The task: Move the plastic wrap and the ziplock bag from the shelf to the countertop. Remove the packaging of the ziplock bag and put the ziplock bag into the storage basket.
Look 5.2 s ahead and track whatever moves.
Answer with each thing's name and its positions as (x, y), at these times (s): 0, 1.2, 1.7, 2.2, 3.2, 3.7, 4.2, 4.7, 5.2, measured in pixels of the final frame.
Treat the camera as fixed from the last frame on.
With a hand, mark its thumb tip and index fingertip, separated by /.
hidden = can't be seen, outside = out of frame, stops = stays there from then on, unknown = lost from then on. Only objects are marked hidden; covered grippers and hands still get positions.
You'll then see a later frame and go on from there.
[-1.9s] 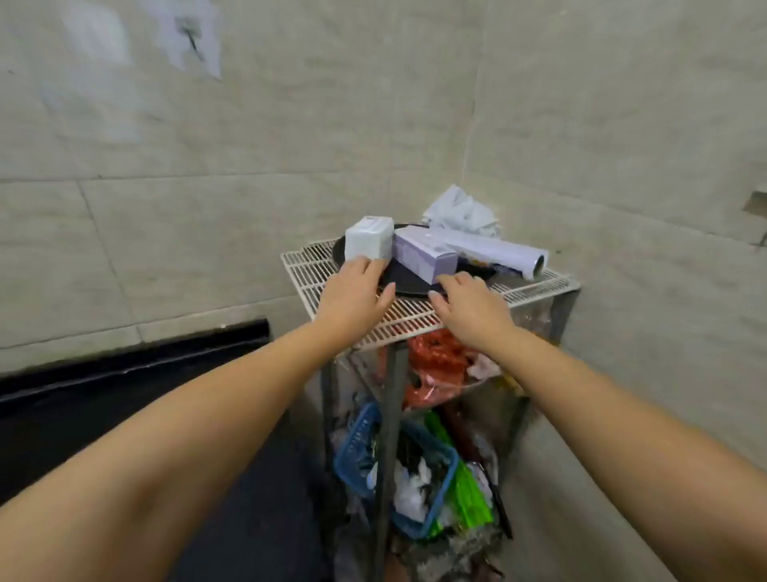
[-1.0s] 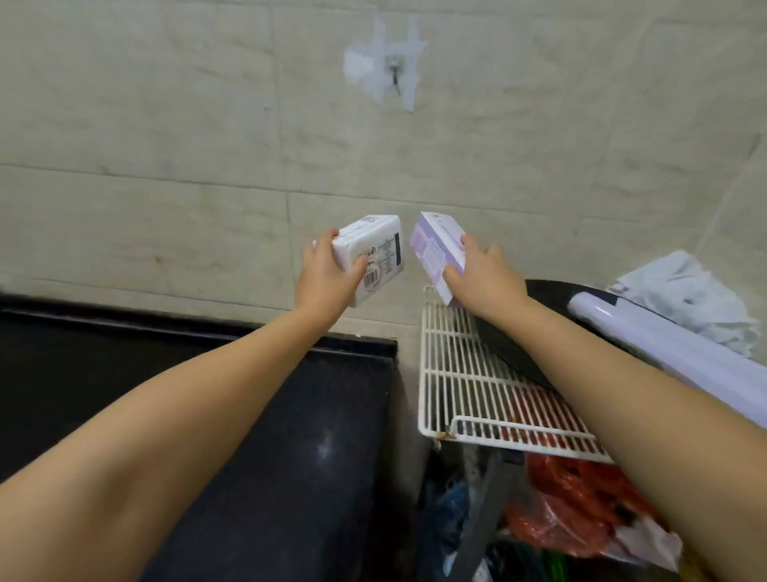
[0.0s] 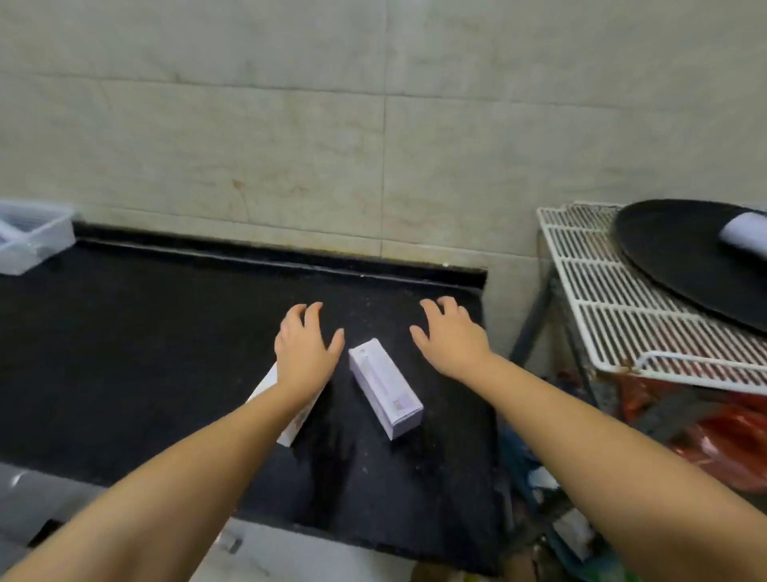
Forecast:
purple ziplock bag box: (385, 386) (385, 386) (385, 386) (387, 388) (78, 492) outside outside outside outside
thick plastic wrap roll: (745, 234) outside outside (519, 280) (239, 390) outside (19, 353) (66, 311) (86, 308)
printed plastic wrap paper sleeve: (753, 235) outside outside (528, 290) (248, 395) outside (15, 356) (56, 310) (70, 304)
left hand: (338, 329)/(315, 303) (760, 304)/(741, 287) (630, 256)/(621, 251) (392, 368)/(349, 366) (86, 489)/(23, 451) outside outside outside (21, 325)/(38, 297)
right hand: (413, 324)/(426, 297) outside (747, 198)/outside (485, 275)/(516, 276) (204, 398)/(237, 374) outside/(25, 421) (4, 350)/(50, 344) (60, 308)/(94, 308) (74, 315)/(107, 309)

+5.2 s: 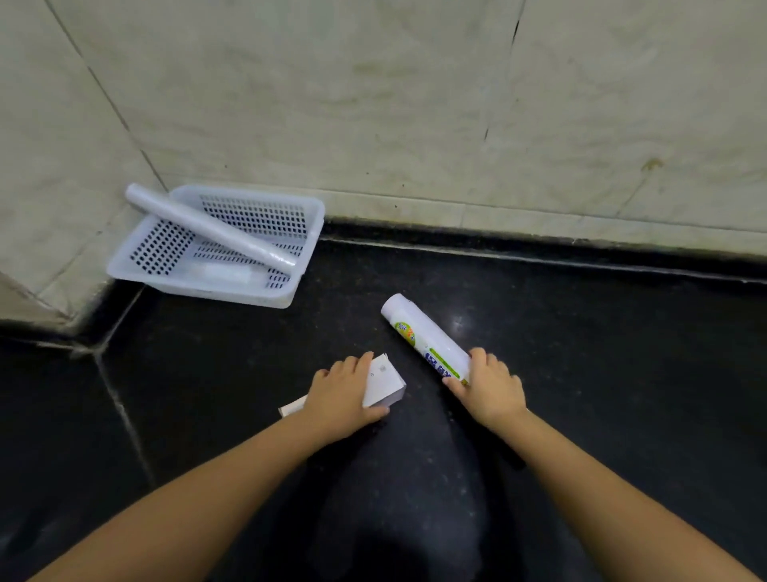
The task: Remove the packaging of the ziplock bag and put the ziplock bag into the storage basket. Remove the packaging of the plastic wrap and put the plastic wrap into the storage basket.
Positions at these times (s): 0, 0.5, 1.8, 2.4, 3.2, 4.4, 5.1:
purple ziplock bag box: (360, 388) (369, 364) (444, 334) (396, 317) (312, 402) (305, 401) (305, 401)
thick plastic wrap roll: (446, 362) (490, 400) (490, 400) (490, 400) (490, 400) hidden hidden
printed plastic wrap paper sleeve: (448, 366) (472, 391) stops
bundle of clear ziplock bags: hidden hidden (429, 327) (418, 309) (414, 325) (232, 242) (226, 277)
left hand: (389, 402)/(369, 349) (426, 367)/(409, 326) (438, 360)/(439, 284) (411, 342)/(420, 257) (365, 413)/(342, 357) (186, 281)/(184, 273) (185, 281)/(190, 291)
right hand: (444, 377)/(471, 360) (415, 342)/(412, 324) (462, 276)/(456, 255) (415, 316)/(401, 270) (489, 320)/(467, 333) (245, 231)/(244, 226) (238, 253)/(245, 240)

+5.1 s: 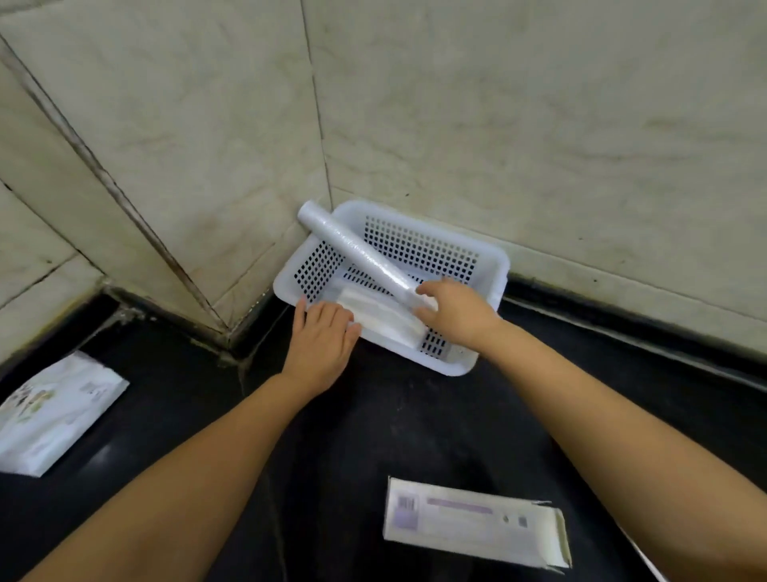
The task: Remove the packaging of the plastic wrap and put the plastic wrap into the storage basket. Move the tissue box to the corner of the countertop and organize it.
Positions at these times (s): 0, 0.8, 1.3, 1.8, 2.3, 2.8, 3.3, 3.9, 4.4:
thick plastic wrap roll: hidden (700, 538) (497, 267) (378, 273) (386, 279) stops
printed plastic wrap paper sleeve: (647, 562) (624, 545) (618, 511) stops
left hand: (351, 323)/(345, 328) (600, 506)/(589, 509) (391, 334)/(383, 324) (376, 328)/(362, 338) (408, 316)/(399, 316) outside outside outside outside
right hand: (413, 304)/(416, 287) (694, 550)/(702, 483) (498, 290)/(498, 228) (384, 293)/(385, 252) (442, 277)/(447, 241) outside outside outside outside

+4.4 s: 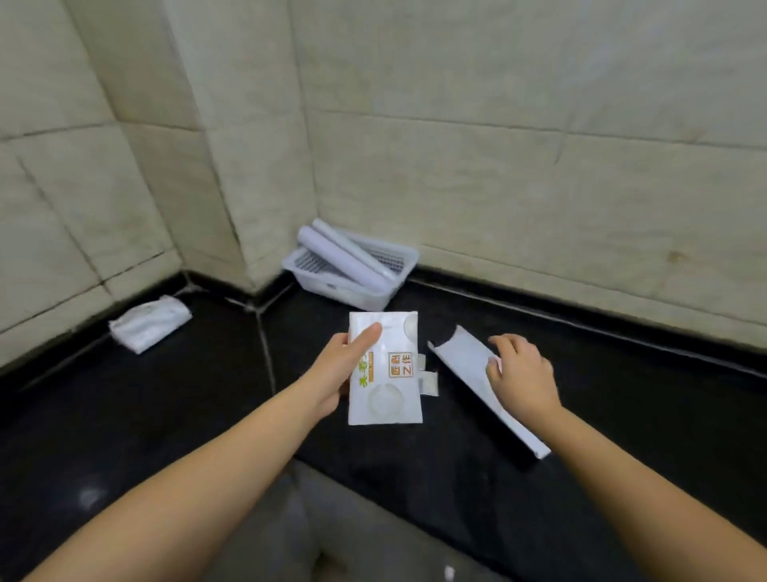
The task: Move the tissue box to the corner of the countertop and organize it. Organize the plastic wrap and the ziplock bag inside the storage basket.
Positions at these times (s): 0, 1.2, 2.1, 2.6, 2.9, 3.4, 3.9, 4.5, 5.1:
white rectangular tissue pack: (385, 367) (199, 335) (191, 343) (178, 307) stops
bundle of clear ziplock bags: (341, 285) (341, 285) (341, 285) (341, 285) (341, 285) (341, 285) (341, 285) (345, 288) (354, 271)
crumpled soft white tissue pack: (150, 323) (155, 322) (180, 318) (163, 286) (159, 282) (166, 280) stops
left hand: (381, 328)/(382, 342) (144, 344)/(131, 339) (146, 332)/(121, 333) (135, 296)/(149, 299) (126, 291)/(141, 296) (244, 263)/(256, 266) (321, 259)/(330, 262) (334, 279)/(340, 275) (342, 265)/(341, 263)
right hand: (491, 358)/(492, 338) (214, 322)/(232, 327) (212, 322)/(215, 313) (193, 286)/(195, 284) (189, 288)/(197, 280) (306, 266)/(295, 270) (351, 283)/(354, 284) (359, 287)/(357, 290) (359, 263)/(359, 271)

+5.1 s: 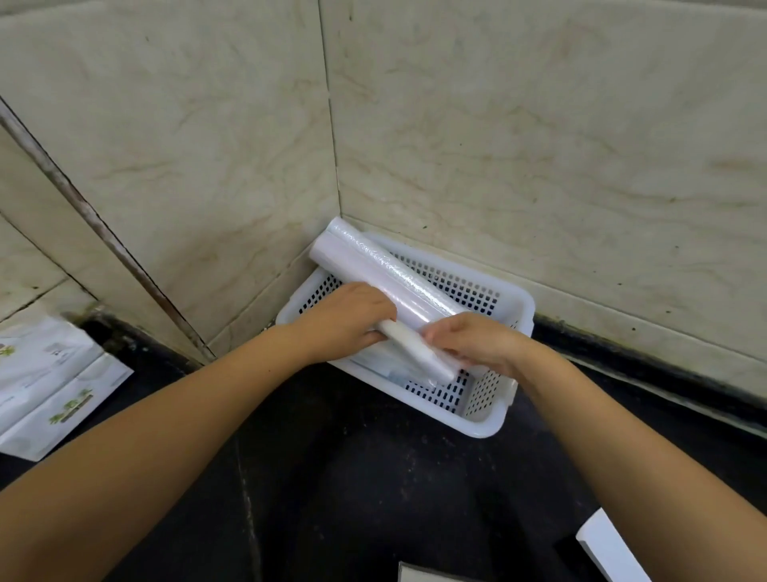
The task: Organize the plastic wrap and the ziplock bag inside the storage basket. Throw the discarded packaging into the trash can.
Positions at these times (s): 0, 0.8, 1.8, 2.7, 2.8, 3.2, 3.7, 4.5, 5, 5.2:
purple ziplock bag box: (429, 575) (429, 575) (429, 575) (429, 575) (429, 575) (429, 575) (429, 575) outside hidden hidden
thick plastic wrap roll: (386, 290) (386, 290) (386, 290) (423, 243) (410, 254) (405, 274) (411, 275) (411, 275) (411, 275) hidden
printed plastic wrap paper sleeve: (611, 548) (611, 548) (611, 548) (611, 548) (611, 548) (611, 548) (611, 548) outside hidden hidden
bundle of clear ziplock bags: (415, 350) (391, 308) (384, 353) (387, 362) (387, 362) (387, 362) (387, 362) (387, 362) hidden hidden
thin shiny plastic wrap roll: (401, 274) (401, 274) (401, 274) (404, 297) (398, 303) (400, 305) (399, 298) (399, 298) (399, 298) hidden
left hand: (390, 334)/(387, 326) (362, 352)/(359, 353) (370, 334)/(381, 313) (380, 294)/(406, 269) (367, 311)/(395, 283) (362, 318)/(395, 286) (493, 448)/(535, 428) outside unknown
right hand: (426, 334)/(419, 339) (419, 311)/(414, 306) (420, 299)/(420, 288) (433, 270)/(442, 241) (424, 281)/(433, 251) (418, 287)/(428, 266) (601, 427)/(602, 390) outside unknown

